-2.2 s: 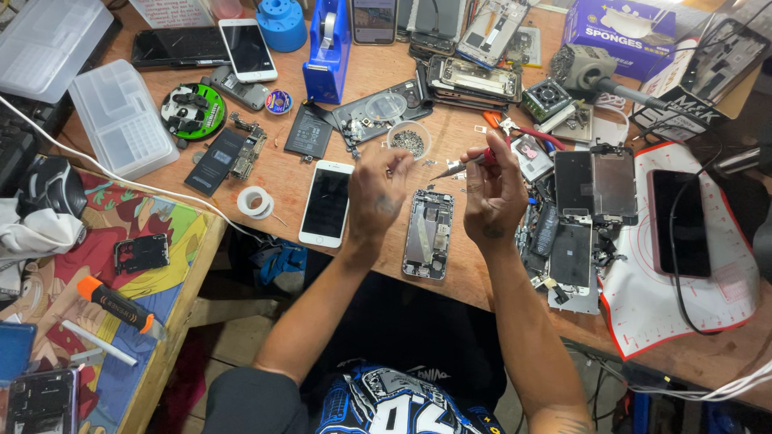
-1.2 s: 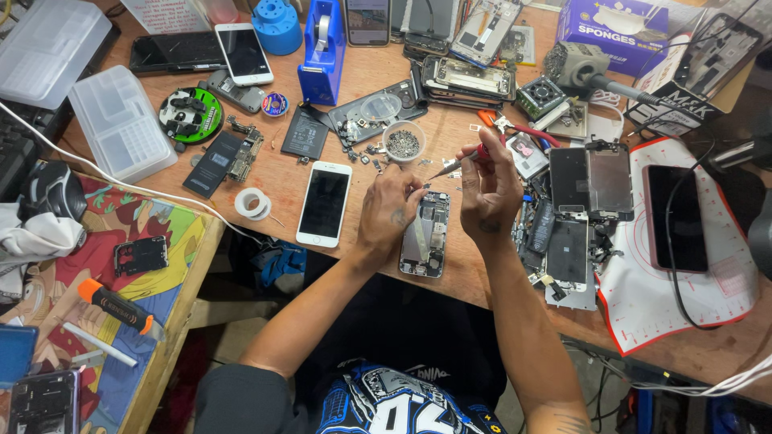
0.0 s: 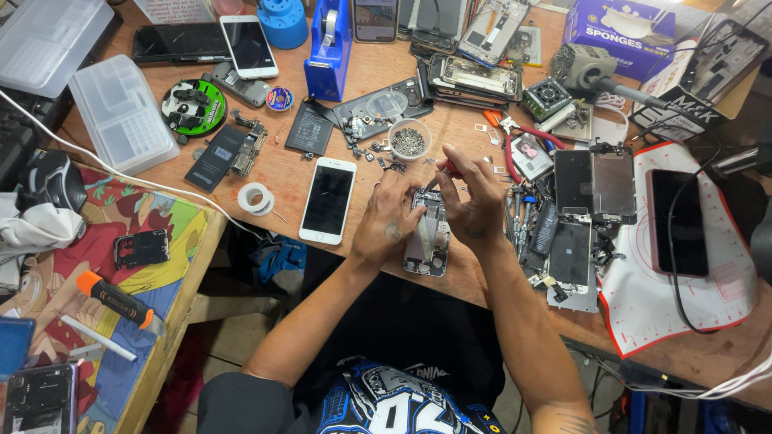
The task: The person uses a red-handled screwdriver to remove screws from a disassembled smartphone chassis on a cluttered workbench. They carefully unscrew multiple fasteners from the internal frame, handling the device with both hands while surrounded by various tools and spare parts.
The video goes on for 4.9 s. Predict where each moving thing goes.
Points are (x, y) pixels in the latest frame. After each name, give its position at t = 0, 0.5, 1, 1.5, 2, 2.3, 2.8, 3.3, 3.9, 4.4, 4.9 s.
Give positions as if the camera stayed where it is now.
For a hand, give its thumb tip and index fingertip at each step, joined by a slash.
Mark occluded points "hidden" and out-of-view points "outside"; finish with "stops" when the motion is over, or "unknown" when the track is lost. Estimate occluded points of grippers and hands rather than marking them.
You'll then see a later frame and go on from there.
right hand: (440, 175)/(448, 146) (438, 176)/(445, 148) (429, 179)/(434, 153) (430, 181)/(431, 153) (427, 185)/(425, 164) (436, 179)/(434, 153) (428, 180)/(430, 158) (436, 176)/(440, 146) (442, 172)/(449, 141) (436, 175)/(440, 146) (421, 187)/(429, 154)

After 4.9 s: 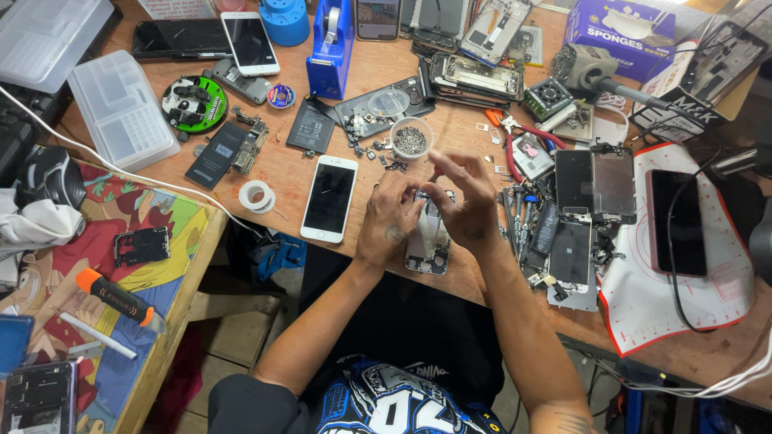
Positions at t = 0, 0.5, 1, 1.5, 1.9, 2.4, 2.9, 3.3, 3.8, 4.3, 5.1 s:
red-handled screwdriver: (437, 176) (442, 173) (440, 174) (442, 173) (448, 174) (460, 169) (459, 169) (452, 171) (450, 172) stops
left hand: (425, 203)/(420, 187) (425, 202)/(419, 187) (425, 203)/(420, 187) (426, 202)/(419, 187) (427, 199)/(423, 188) (412, 159)/(414, 152) (403, 157)/(408, 150) (430, 211)/(424, 184) stops
right hand: (424, 187)/(432, 155) (439, 177)/(445, 148) (436, 179)/(440, 150) (438, 180)/(442, 151) (444, 177)/(452, 149) (460, 170)/(473, 142) (459, 170)/(470, 142) (446, 174)/(454, 146) (444, 174)/(452, 147) (435, 183)/(441, 161) (439, 180)/(440, 157)

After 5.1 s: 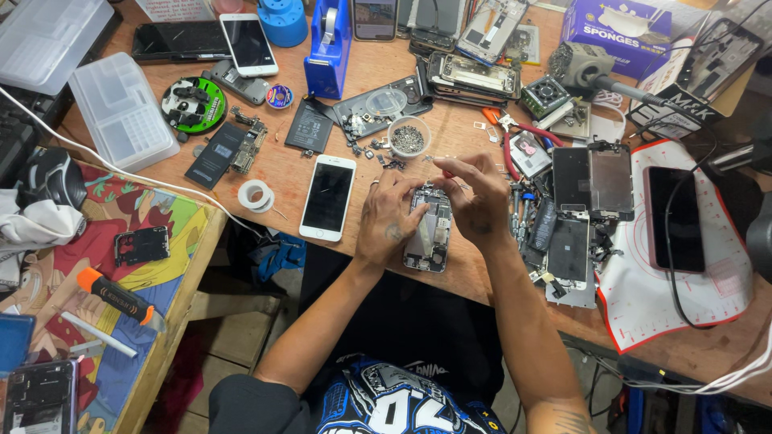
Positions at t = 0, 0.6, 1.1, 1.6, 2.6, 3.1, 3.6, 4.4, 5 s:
red-handled screwdriver: (445, 175) (442, 174) (446, 173) (454, 167) (459, 168) (460, 167) (457, 168) (448, 170) (444, 170)
left hand: (429, 209)/(422, 183) (429, 210)/(422, 183) (430, 209)/(424, 181) (429, 209)/(423, 183) (431, 190)/(429, 189) (431, 195)/(427, 192) (425, 186)/(424, 187) (418, 193)/(420, 183) (416, 195)/(420, 184)
right hand: (436, 179)/(437, 156) (433, 185)/(439, 158) (439, 175)/(444, 148) (450, 171)/(457, 142) (456, 166)/(465, 139) (455, 166)/(463, 140) (453, 169)/(460, 142) (442, 172)/(448, 148) (440, 175)/(445, 150)

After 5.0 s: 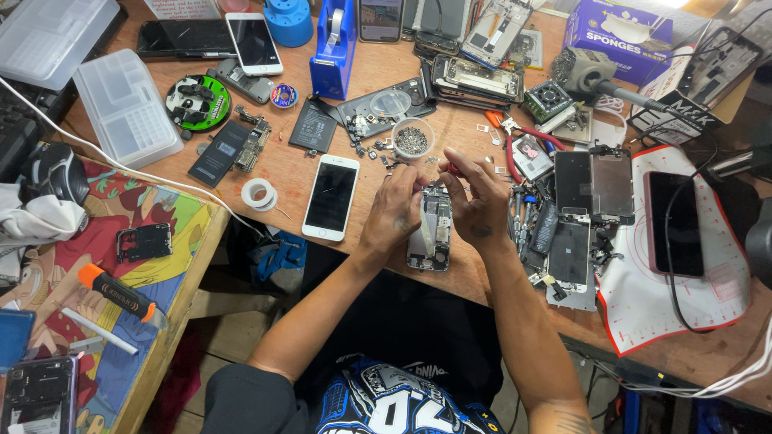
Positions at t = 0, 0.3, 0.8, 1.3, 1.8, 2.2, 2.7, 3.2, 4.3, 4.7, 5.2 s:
red-handled screwdriver: (448, 170) (448, 170) (443, 174) (453, 171) (463, 167) (465, 165) (462, 165) (437, 188) (428, 189) (431, 186) (435, 193)
left hand: (419, 194)/(423, 184) (419, 194)/(423, 184) (420, 193)/(423, 186) (425, 197)/(425, 185) (427, 181)/(428, 182) (409, 141)/(417, 130) (424, 210)/(420, 181) stops
right hand: (444, 175)/(449, 150) (443, 174)/(448, 150) (432, 186)/(440, 158) (448, 175)/(456, 148) (462, 169)/(475, 141) (464, 167)/(476, 140) (460, 167)/(466, 137) (427, 195)/(431, 168) (428, 189)/(423, 175) (430, 185)/(426, 174) (433, 199)/(433, 178)

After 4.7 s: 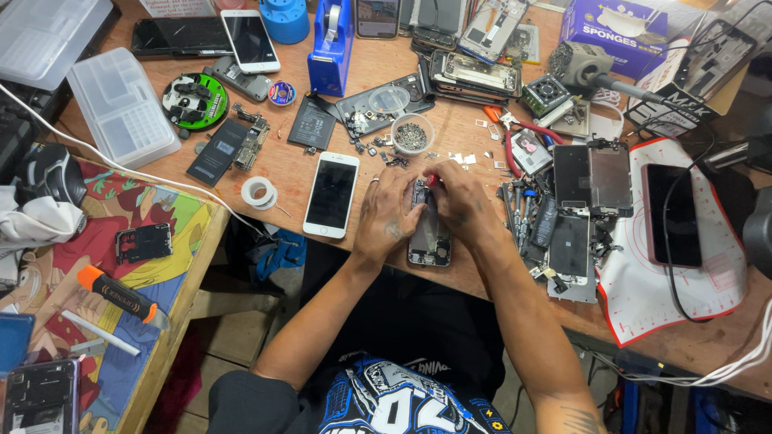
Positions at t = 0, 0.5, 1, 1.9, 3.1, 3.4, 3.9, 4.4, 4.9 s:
red-handled screwdriver: (431, 183) (435, 190) (432, 196) (429, 203) (433, 190) (435, 192) (439, 194) (471, 172) (575, 161)
left hand: (424, 209)/(416, 172) (425, 209)/(416, 177) (424, 209)/(417, 176) (424, 210)/(417, 178) (427, 210)/(421, 177) (426, 197)/(426, 172) (424, 186)/(422, 181) (414, 173)/(411, 174) (502, 193)/(497, 196)
right hand: (430, 183)/(426, 172) (433, 196)/(432, 175) (430, 195)/(429, 178) (431, 201)/(422, 180) (432, 198)/(426, 176) (437, 197)/(427, 173) (446, 193)/(436, 173) (468, 165)/(465, 159) (554, 132)/(562, 129)

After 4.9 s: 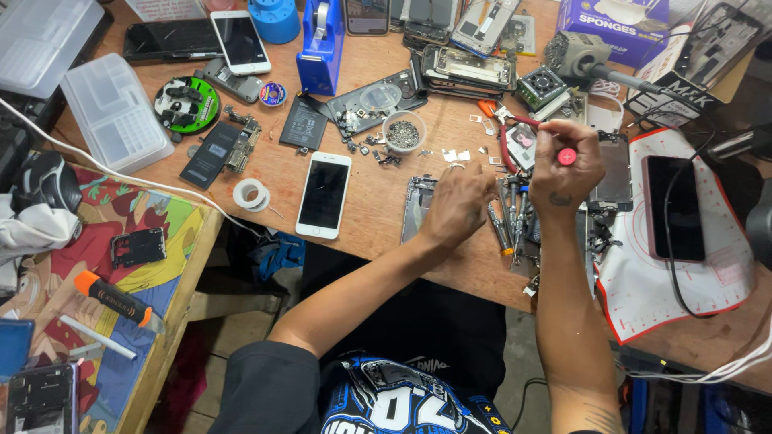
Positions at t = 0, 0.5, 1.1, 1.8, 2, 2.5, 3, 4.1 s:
red-handled screwdriver: (566, 157) (609, 163) (594, 146) (445, 158) (448, 157) (441, 162) stops
orange-tipped screwdriver: (499, 227) (510, 247) hidden hidden hidden hidden hidden hidden
left hand: (494, 190)/(488, 193) (524, 259)/(520, 253) (535, 286)/(532, 280) (428, 229)/(423, 223) stops
right hand: (544, 128)/(552, 125) (601, 125)/(595, 119) (577, 134)/(588, 121) (432, 169)/(431, 164) (428, 167)/(442, 150) (426, 168)/(434, 135) (418, 175)/(427, 138) (426, 170)/(426, 135)

